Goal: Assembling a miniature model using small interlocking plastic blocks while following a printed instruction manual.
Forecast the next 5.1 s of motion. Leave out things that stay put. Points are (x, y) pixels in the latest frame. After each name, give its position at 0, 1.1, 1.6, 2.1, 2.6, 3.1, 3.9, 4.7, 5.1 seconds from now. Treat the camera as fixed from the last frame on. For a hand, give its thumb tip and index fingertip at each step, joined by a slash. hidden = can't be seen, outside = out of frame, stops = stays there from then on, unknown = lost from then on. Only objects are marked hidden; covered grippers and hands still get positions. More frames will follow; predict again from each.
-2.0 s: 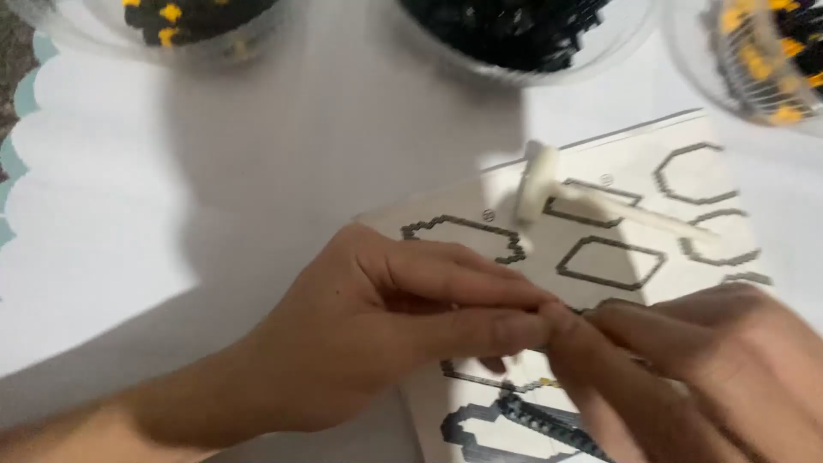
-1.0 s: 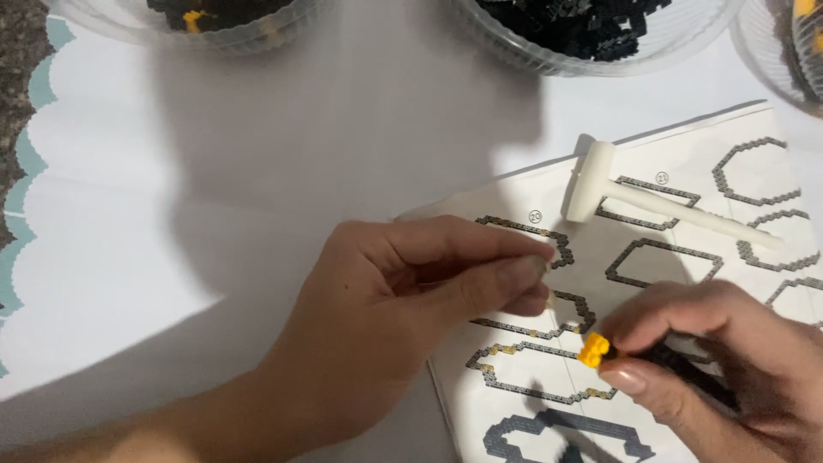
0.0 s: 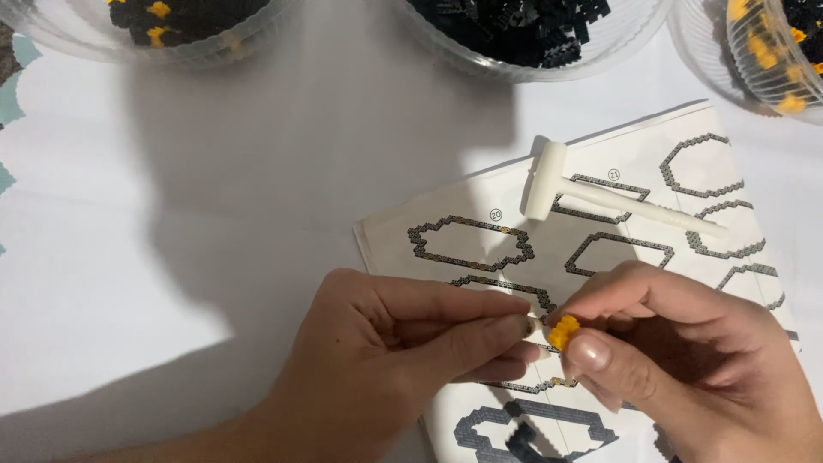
black and yellow block frame: (563, 332) (549, 333) (551, 331) (559, 334) (571, 338) (567, 340) (558, 331) (608, 371) (610, 383)
small black block: hidden (528, 331) (528, 329) (536, 321) (545, 324) (546, 324) (542, 322) hidden hidden
left hand: (509, 334)/(527, 305) (510, 348)/(531, 311) (508, 331)/(521, 307) (516, 323)/(525, 311) (526, 324)/(531, 315) (521, 327)/(531, 316) (527, 330)/(525, 317) (521, 356)/(508, 324) (521, 377)/(508, 275)
right hand: (572, 342)/(555, 325) (560, 350)/(540, 319) (560, 344)/(549, 324) (568, 349)/(560, 331) (578, 350)/(581, 340) (575, 358)/(578, 335) (555, 353)/(563, 333) (540, 379)/(534, 352) (538, 410)/(522, 357)

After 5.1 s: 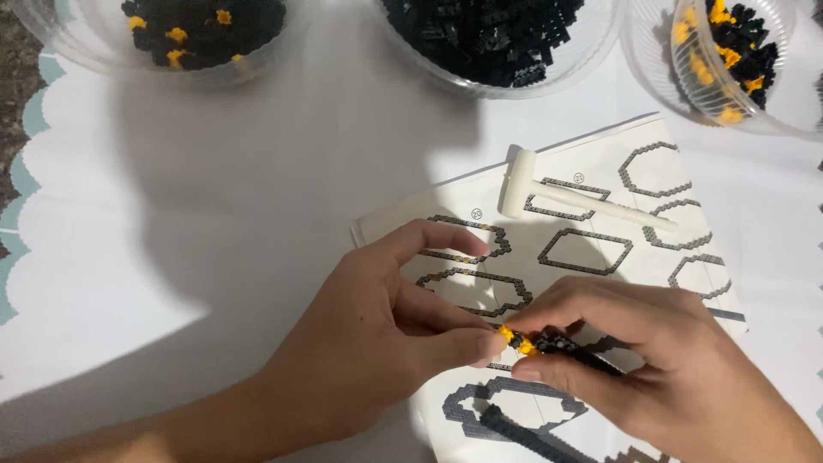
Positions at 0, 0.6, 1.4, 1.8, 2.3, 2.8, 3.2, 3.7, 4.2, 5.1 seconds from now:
black and yellow block frame: (572, 350) (608, 364) (608, 364) (608, 364) (628, 328) (612, 278) (617, 256) (611, 241) (593, 257) (589, 241)
small white plastic hammer: (572, 198) (578, 198) (586, 341) (583, 205) (578, 314) (567, 258) (560, 226) (607, 164) (599, 156) (599, 156)
printed instruction manual: (540, 279) (540, 279) (540, 279) (546, 294) (556, 293) (558, 284) (560, 271) stops
small black block: hidden (473, 337) (473, 337) (473, 337) (481, 305) (487, 275) (484, 223) (487, 221) (489, 220) (494, 242)
left hand: (498, 346)/(488, 265) (475, 313)/(499, 245) (475, 385)/(467, 313) (473, 400)/(484, 276) (475, 387)/(466, 244) (480, 397)/(495, 222) (474, 403)/(487, 182) (488, 343)/(520, 206) (465, 416)/(498, 189) (506, 311)/(472, 243)
right hand: (515, 378)/(501, 334) (617, 216)/(631, 191) (619, 231)/(647, 326) (676, 226)/(655, 235) (598, 322)/(611, 309) (585, 274)/(604, 247) (571, 237)/(598, 224) (660, 191)/(673, 185) (517, 357)/(547, 204) (532, 384)/(537, 244)

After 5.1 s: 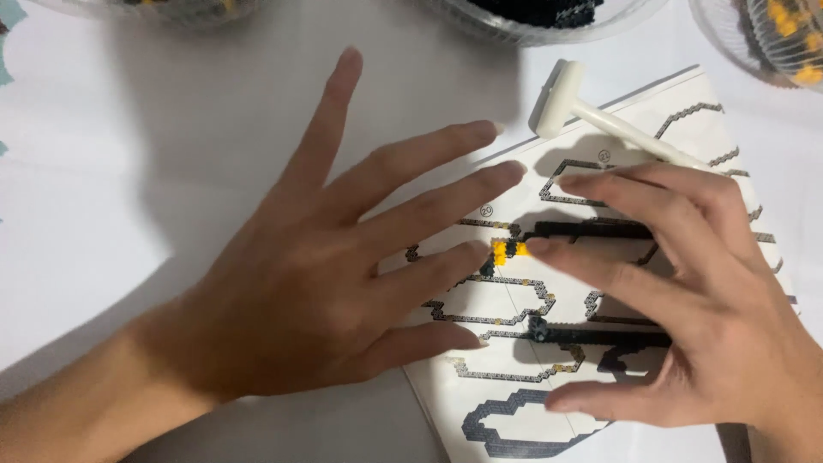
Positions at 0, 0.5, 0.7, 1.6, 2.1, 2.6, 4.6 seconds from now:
black and yellow block frame: (604, 230) (589, 251) (578, 246) hidden hidden (560, 264) (585, 289)
small black block: (487, 266) (478, 266) hidden hidden hidden (466, 261) hidden
left hand: (506, 350)/(463, 263) (473, 254)/(454, 257) (462, 253)/(459, 261) (424, 405)/(471, 211) (402, 383)/(437, 240) (426, 365)/(482, 229) (497, 260)/(520, 230)
right hand: (544, 404)/(542, 247) (522, 433)/(500, 277) (567, 433)/(498, 271) unknown

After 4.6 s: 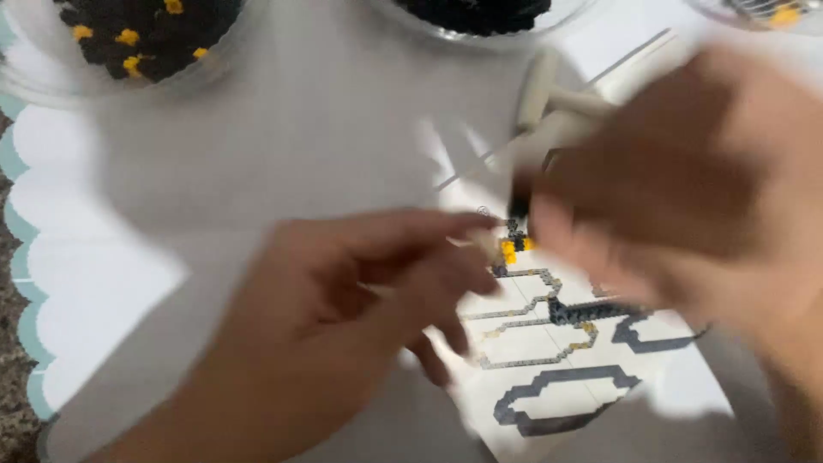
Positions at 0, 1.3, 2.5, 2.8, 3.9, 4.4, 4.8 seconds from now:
black and yellow block frame: (566, 277) (621, 258) (648, 296) (624, 285) (625, 294) (617, 293) (582, 278)
small black block: hidden (546, 265) (582, 292) (563, 269) (545, 288) (538, 290) (532, 285)
small black block: hidden (503, 269) (535, 326) (516, 269) (517, 282) (513, 291) hidden
left hand: (478, 269)/(500, 230) (526, 291)/(531, 289) (540, 355)/(556, 290) (507, 299)/(522, 257) (499, 293)/(514, 264) (496, 294)/(514, 273) (501, 292)/(514, 274)
right hand: (543, 258)/(531, 212) (551, 295)/(555, 253) (553, 320)/(557, 324) (594, 277)/(533, 244) (562, 297)/(549, 285) (556, 299)/(543, 279) (552, 297)/(539, 277)

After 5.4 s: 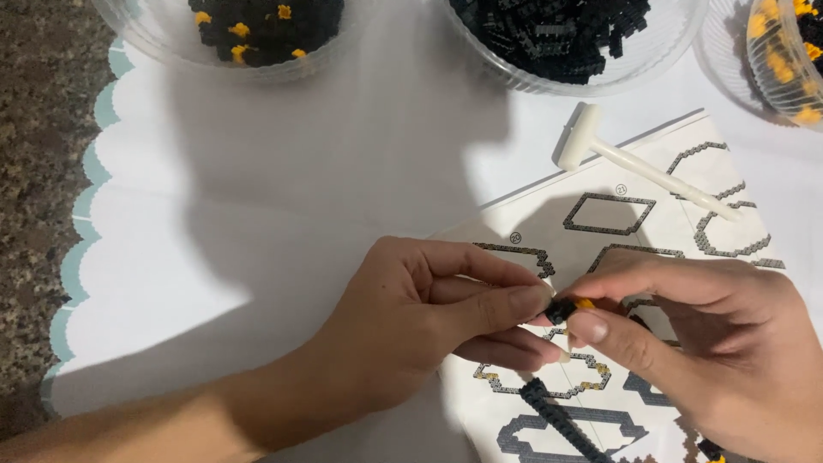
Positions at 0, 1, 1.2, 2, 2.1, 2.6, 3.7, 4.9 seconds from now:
black and yellow block frame: (611, 311) (614, 312) (613, 312) (615, 314) (615, 315) (625, 330) (640, 343) (622, 345)
small black block: (559, 310) (560, 313) (561, 314) (562, 318) (560, 319) (565, 321) (567, 341) (560, 351)
small black block: hidden (534, 320) (534, 323) hidden hidden hidden (535, 319) (536, 346)
left hand: (538, 301)/(546, 294) (539, 305)/(555, 300) (541, 307)/(556, 304) (537, 314)/(550, 307) (540, 319)/(548, 310) (540, 324)/(540, 317) (533, 346)/(544, 317) (534, 376)/(541, 358)
right hand: (576, 319)/(567, 304) (578, 322)/(567, 304) (578, 324)/(562, 309) (577, 325)/(565, 308) (576, 328)/(566, 312) (574, 334)/(570, 320) (582, 351)/(564, 331) (571, 356)/(555, 345)

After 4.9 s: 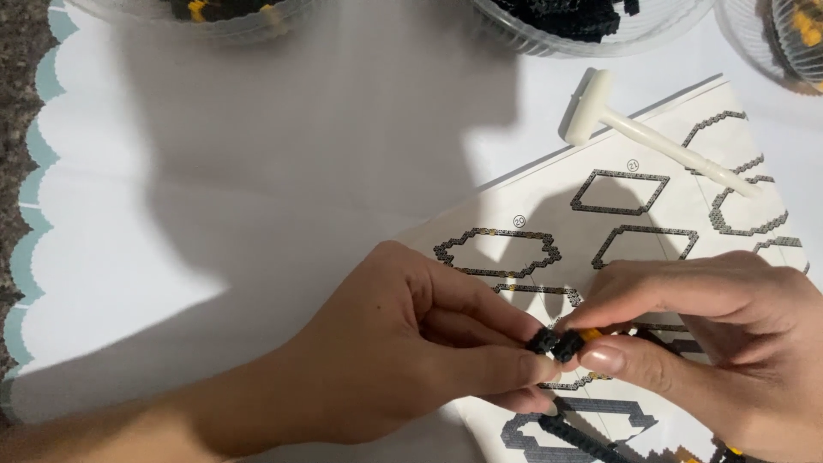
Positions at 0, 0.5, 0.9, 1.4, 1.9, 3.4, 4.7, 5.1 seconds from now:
black and yellow block frame: (637, 337) (635, 341) (634, 348) (637, 347) (634, 344) (592, 303) (596, 346) (594, 342)
small black block: (567, 345) (566, 354) (561, 362) (555, 353) (551, 350) (527, 297) (529, 351) (530, 350)
small black block: (541, 341) (542, 349) (539, 359) (536, 355) (537, 360) (513, 313) (515, 369) (517, 368)
left hand: (541, 375)/(547, 352) (539, 383)/(551, 359) (540, 396)/(558, 374) (535, 387)/(556, 371) (546, 410)/(550, 378) (479, 381)/(434, 243) (479, 351)/(468, 253) (483, 358)/(473, 250)
right hand: (580, 350)/(561, 337) (578, 360)/(554, 337) (578, 367)/(554, 348) (571, 363)/(548, 343) (574, 362)/(543, 336) (551, 307)/(564, 267) (545, 336)/(571, 334) (545, 333)/(568, 333)

